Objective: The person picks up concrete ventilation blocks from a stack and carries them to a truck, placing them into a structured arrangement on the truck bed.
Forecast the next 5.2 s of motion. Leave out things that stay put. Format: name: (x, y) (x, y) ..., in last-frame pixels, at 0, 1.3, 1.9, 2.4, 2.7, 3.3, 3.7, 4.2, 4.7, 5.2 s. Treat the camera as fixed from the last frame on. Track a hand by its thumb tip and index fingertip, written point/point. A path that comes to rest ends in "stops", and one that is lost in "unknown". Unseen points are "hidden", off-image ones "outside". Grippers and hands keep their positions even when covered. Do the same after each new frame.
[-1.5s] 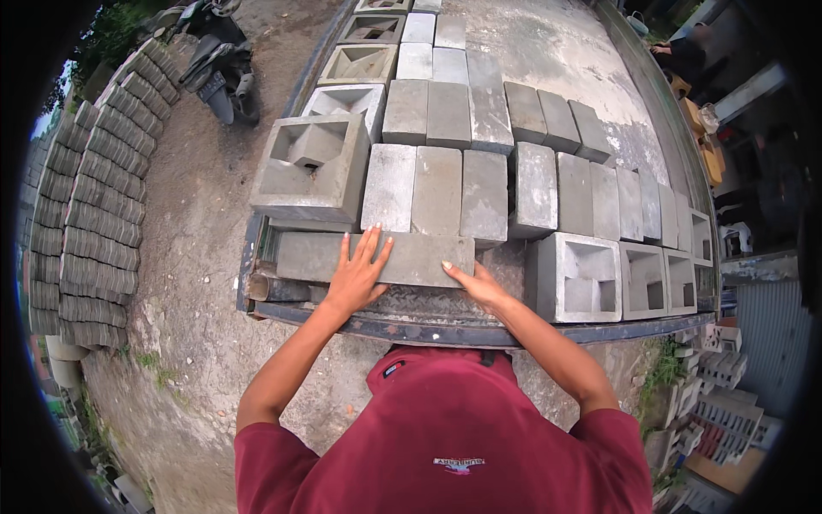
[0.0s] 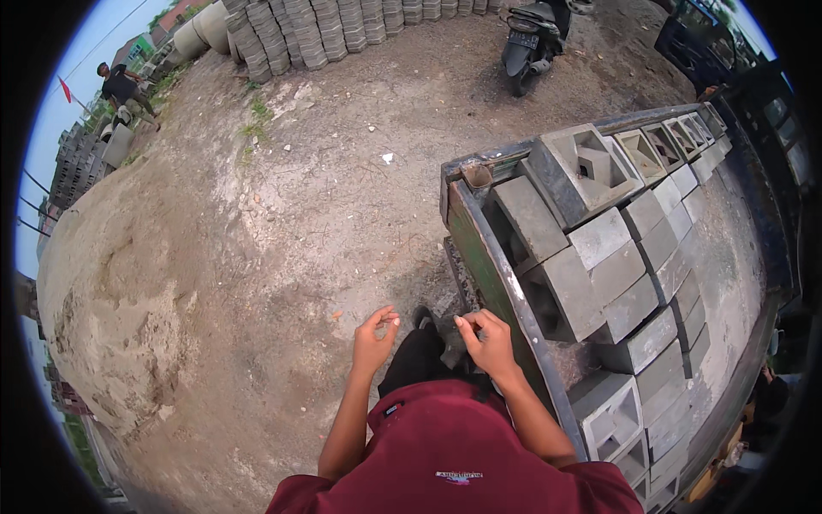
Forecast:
left hand: (397, 321)/(393, 308) (289, 138)/(288, 141) (274, 108)/(274, 113) (238, 98)/(240, 102) (220, 92)/(221, 96) (177, 98)/(179, 101) (165, 107)/(165, 110) (142, 111)/(143, 113) (130, 118)/(131, 121) (127, 115)/(128, 117)
right hand: (461, 322)/(467, 324) (304, 111)/(312, 110) (299, 97)/(306, 97) (241, 81)/(244, 80) (224, 77)/(226, 78) (187, 83)/(191, 82) (167, 96)/(169, 95) (152, 100)/(154, 100) (137, 106)/(139, 105) (131, 105)/(132, 104)

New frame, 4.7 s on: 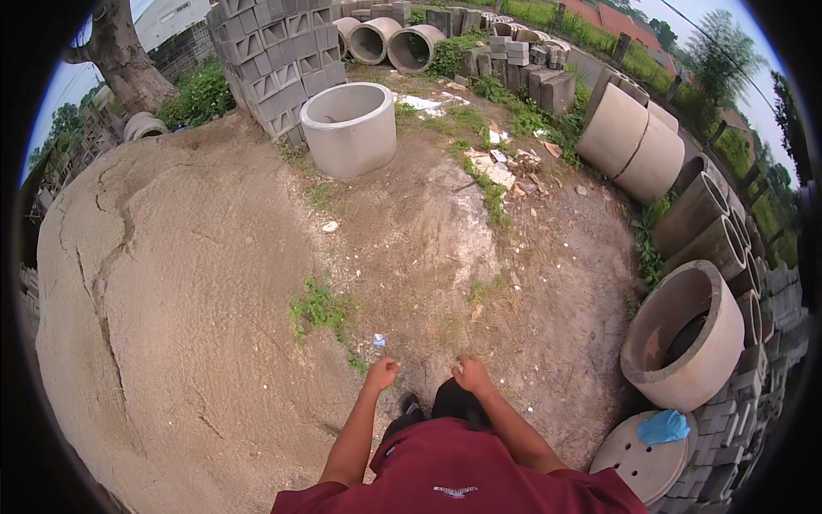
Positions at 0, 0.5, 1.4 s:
left hand: (401, 366)/(397, 365) (414, 229)/(410, 230) (420, 97)/(418, 100)
right hand: (453, 369)/(459, 359) (450, 217)/(455, 212) (438, 97)/(441, 96)

